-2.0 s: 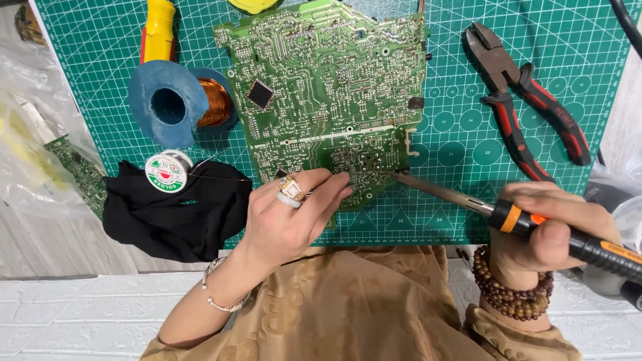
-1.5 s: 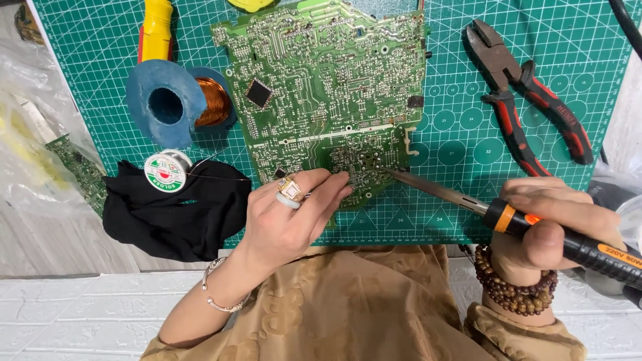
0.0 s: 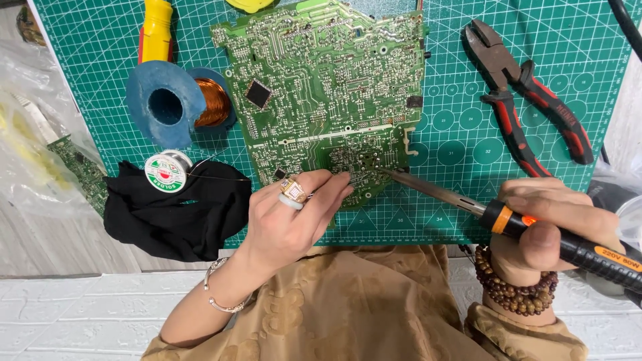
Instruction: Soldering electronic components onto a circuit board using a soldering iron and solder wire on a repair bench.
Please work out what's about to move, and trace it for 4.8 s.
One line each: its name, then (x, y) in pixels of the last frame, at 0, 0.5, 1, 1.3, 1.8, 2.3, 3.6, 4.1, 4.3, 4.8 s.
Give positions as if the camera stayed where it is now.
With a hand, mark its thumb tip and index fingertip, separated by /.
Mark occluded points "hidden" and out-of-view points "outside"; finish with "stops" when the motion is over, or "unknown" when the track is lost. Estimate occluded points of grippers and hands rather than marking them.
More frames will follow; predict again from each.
right hand: (538, 222)/(511, 219) (542, 226)/(515, 214) (544, 226)/(512, 216) (541, 225)/(515, 217) (543, 224)/(521, 210) stops

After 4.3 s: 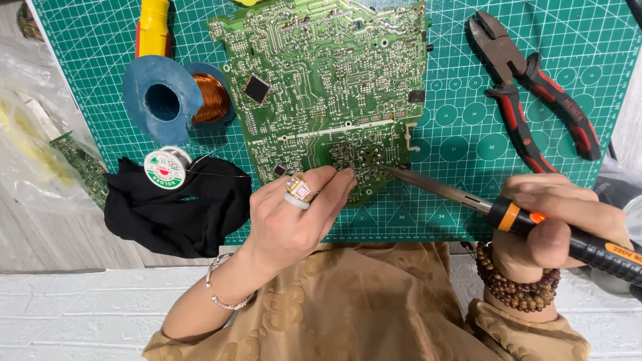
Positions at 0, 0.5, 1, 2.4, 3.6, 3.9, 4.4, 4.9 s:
right hand: (550, 223)/(530, 211) (546, 224)/(526, 208) (544, 221)/(524, 211) (536, 224)/(519, 208) (544, 223)/(522, 209) (545, 222)/(522, 209) (549, 224)/(521, 207) (545, 220)/(522, 206)

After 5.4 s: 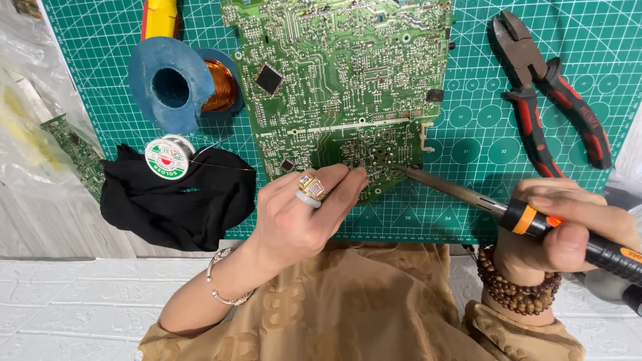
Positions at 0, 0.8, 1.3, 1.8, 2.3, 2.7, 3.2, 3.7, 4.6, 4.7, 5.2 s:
black and orange soldering iron: (525, 219) (525, 218) (526, 218) (527, 219) (528, 218) (525, 215) (524, 215) (557, 201) (605, 196) stops
curved metal tweezers: hidden hidden hidden hidden hidden hidden (361, 180) (345, 193) (365, 225) (366, 225) (356, 212)
left hand: (354, 175)/(357, 172) (354, 176)/(360, 171) (354, 176)/(360, 171) (354, 176)/(358, 172) (353, 178)/(359, 171) (354, 179)/(359, 172) (355, 182)/(359, 174) (353, 190)/(351, 179) (376, 191)/(383, 171) (373, 190)/(384, 171) (359, 182)/(369, 169)
right hand: (561, 224)/(540, 214) (567, 219)/(552, 212) (566, 223)/(547, 211) (568, 223)/(551, 212) (573, 220)/(555, 211) (570, 218)/(552, 211) (559, 213)/(543, 205) (624, 202)/(585, 189) outside/(628, 186) outside/(626, 186) outside/(622, 187)

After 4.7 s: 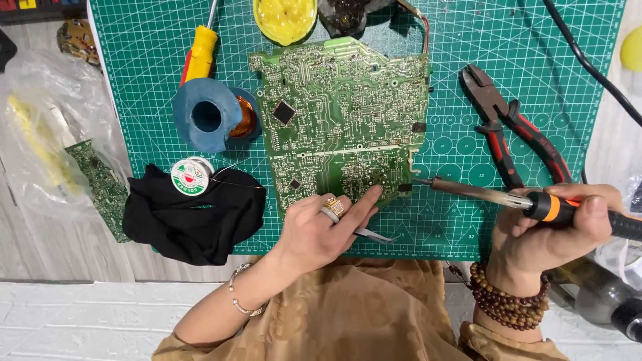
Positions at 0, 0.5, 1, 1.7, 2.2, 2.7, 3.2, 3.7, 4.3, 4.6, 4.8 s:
black and orange soldering iron: (552, 208) (549, 207) (549, 207) (550, 200) (545, 190) (537, 196) (535, 205) (548, 204) (552, 200) (554, 203) (559, 203)
curved metal tweezers: (361, 232) (353, 220) (370, 215) (364, 205) (346, 193) (357, 202) (344, 205) (360, 220) (365, 217) (366, 221) (358, 220)
left hand: (367, 203)/(376, 185) (356, 195)/(363, 182) (365, 194)/(378, 184) (355, 190)/(361, 183) (360, 190)/(361, 172) (367, 202)/(363, 189) (353, 200)/(356, 188) (368, 197)/(370, 186) (370, 191)/(373, 178) (372, 190)/(376, 177) (366, 195)/(364, 181)
right hand: (605, 203)/(567, 198) (603, 202)/(565, 199) (603, 201)/(568, 198) (601, 193)/(562, 194) (589, 180)/(557, 181) (577, 185)/(546, 185) (576, 196)/(546, 197) (596, 195)/(558, 195) (601, 192)/(563, 193) (603, 195)/(568, 194) (609, 196)/(572, 195)

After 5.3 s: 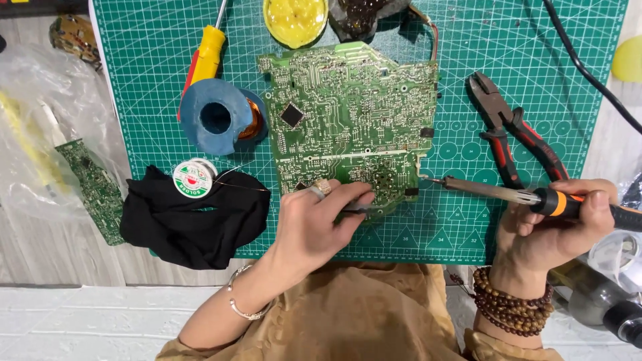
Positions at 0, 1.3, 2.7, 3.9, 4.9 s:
curved metal tweezers: (351, 209) (363, 184) (355, 183) (380, 191) (383, 191)
left hand: (360, 209)/(366, 187) (382, 190)/(376, 183) (373, 191)/(372, 182) (371, 190)/(378, 178) (369, 195)/(376, 181)
right hand: (606, 199)/(572, 198) (600, 193)/(559, 193) stops

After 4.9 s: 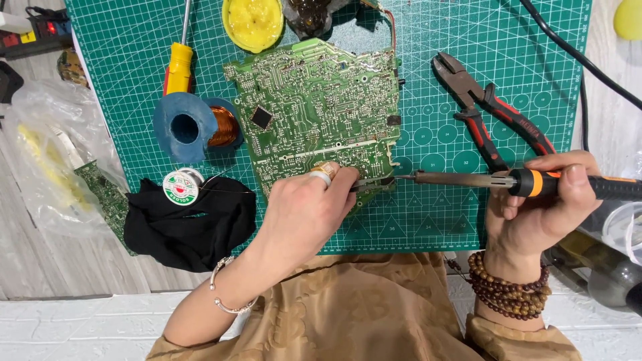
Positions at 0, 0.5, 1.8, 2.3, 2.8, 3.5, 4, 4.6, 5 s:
black and orange soldering iron: (537, 183) (535, 183) (536, 185) (537, 185) (537, 186) (529, 179) (573, 167) outside outside
large green circuit board: (320, 131) (320, 131) (320, 131) (320, 131) (320, 131) (322, 145) (326, 150) (333, 187) (321, 191)
curved metal tweezers: (359, 186) (334, 193) (354, 201) (356, 200) (338, 184) hidden hidden hidden hidden
left hand: (347, 190)/(350, 176) (343, 194)/(339, 172) (344, 191)/(353, 181) (344, 196)/(355, 177) (336, 183)/(348, 165) (343, 229)/(321, 186) (318, 241)/(319, 197) (274, 241)/(303, 219) (254, 241)/(289, 221)
right hand: (582, 170)/(543, 173) (579, 172)/(544, 173) (582, 173)/(543, 176) (582, 173)/(542, 175) (584, 175)/(543, 177) (573, 166)/(537, 170) (629, 151)/(580, 154) outside outside

